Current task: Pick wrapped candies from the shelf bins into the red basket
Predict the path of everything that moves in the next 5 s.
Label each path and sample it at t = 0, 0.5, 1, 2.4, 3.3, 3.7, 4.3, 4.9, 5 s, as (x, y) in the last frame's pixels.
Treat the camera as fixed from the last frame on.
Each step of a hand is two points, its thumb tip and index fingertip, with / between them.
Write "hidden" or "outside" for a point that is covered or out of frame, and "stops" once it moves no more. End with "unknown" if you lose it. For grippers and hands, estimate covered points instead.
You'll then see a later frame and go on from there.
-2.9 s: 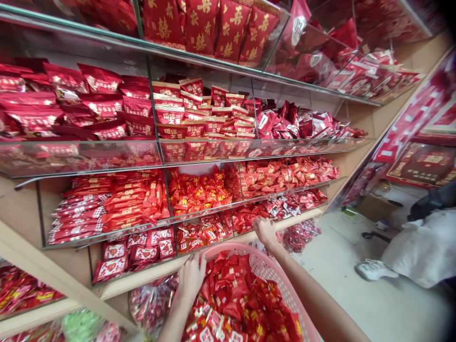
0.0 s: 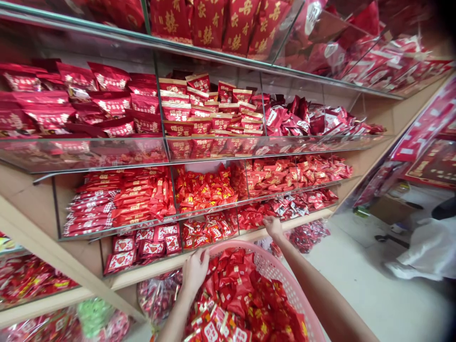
red wrapped candy: (266, 221) (272, 223) (244, 275) hidden hidden hidden hidden hidden hidden
red wrapped candy: hidden hidden hidden hidden hidden hidden (274, 208) (237, 252) (232, 257)
right hand: (264, 219)/(264, 219) (266, 220)/(264, 222) (237, 274)/(238, 283) (235, 262)/(235, 270) (271, 212)/(269, 214) (273, 214)/(272, 214) (274, 211)/(272, 212) (237, 253)/(237, 258) (231, 259)/(231, 264)

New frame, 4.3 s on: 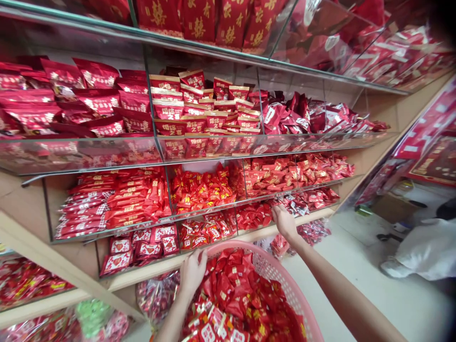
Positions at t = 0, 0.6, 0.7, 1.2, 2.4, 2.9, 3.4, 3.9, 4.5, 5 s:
red wrapped candy: (274, 208) (235, 254) (231, 259) hidden hidden hidden hidden hidden hidden hidden
red wrapped candy: hidden hidden hidden hidden (240, 216) (250, 240) (244, 273) hidden hidden hidden
right hand: (273, 211)/(272, 213) (235, 254)/(235, 260) (229, 260)/(229, 265) (224, 261)/(227, 270) (243, 216)/(240, 209) (259, 254)/(255, 248) (253, 272)/(248, 270) (247, 272)/(245, 266) (245, 223)/(241, 220) (247, 222)/(243, 220)

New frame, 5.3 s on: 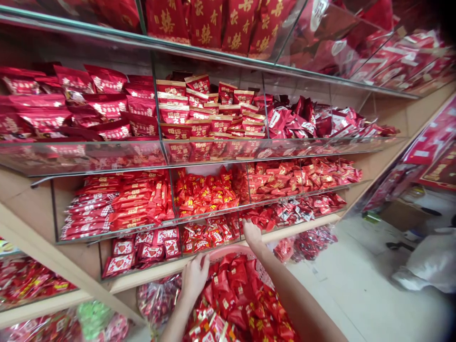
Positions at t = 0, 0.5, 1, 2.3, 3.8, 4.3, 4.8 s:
pink-red plastic basket: (248, 309) (248, 311) (249, 313) (249, 312) (246, 318) stops
red wrapped candy: hidden (257, 224) (240, 253) hidden hidden hidden hidden
red wrapped candy: hidden hidden hidden hidden (269, 236) (227, 284) hidden
left hand: (207, 256)/(208, 256) (208, 255)/(209, 257) (204, 252)/(207, 257) (205, 253)/(207, 257) (204, 252)/(207, 258) (200, 251)/(206, 259) (200, 251)/(206, 260)

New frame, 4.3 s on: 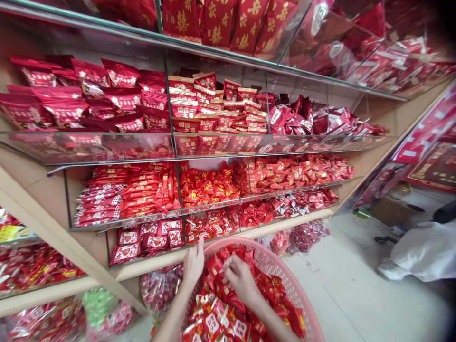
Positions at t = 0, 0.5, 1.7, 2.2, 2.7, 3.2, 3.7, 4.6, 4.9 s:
red wrapped candy: hidden hidden hidden hidden hidden (258, 225) (238, 254) hidden hidden
right hand: (224, 266)/(226, 269) (215, 271)/(216, 276) (243, 219)/(244, 218) (245, 219)/(244, 216) (247, 220)/(245, 217) (258, 226)/(257, 228) (233, 250)/(234, 255) (233, 244)/(231, 247) (223, 246)/(221, 249)

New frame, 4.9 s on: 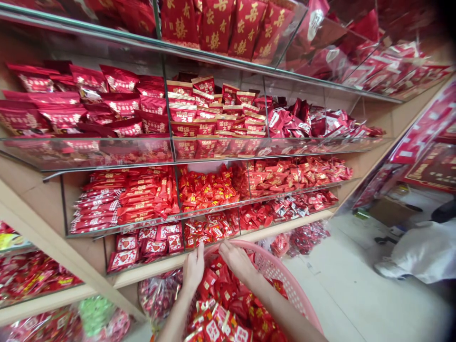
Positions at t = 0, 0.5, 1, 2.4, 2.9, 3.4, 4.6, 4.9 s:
red wrapped candy: hidden hidden hidden hidden hidden (254, 222) (260, 257) (259, 255)
right hand: (224, 251)/(222, 253) (209, 262)/(207, 259) (254, 226)/(253, 227) (245, 222)/(248, 228) unknown

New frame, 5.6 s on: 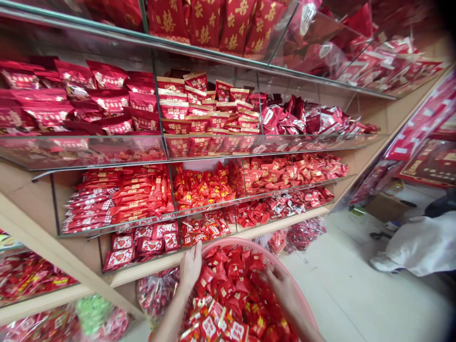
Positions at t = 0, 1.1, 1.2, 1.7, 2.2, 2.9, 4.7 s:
red wrapped candy: hidden hidden hidden (269, 215) (255, 249) hidden hidden
right hand: (266, 267)/(269, 277) (268, 217)/(262, 216) (268, 217)/(263, 217) (269, 214)/(267, 217) (258, 246)/(262, 250) (259, 231)/(259, 235) (247, 220)/(242, 221)

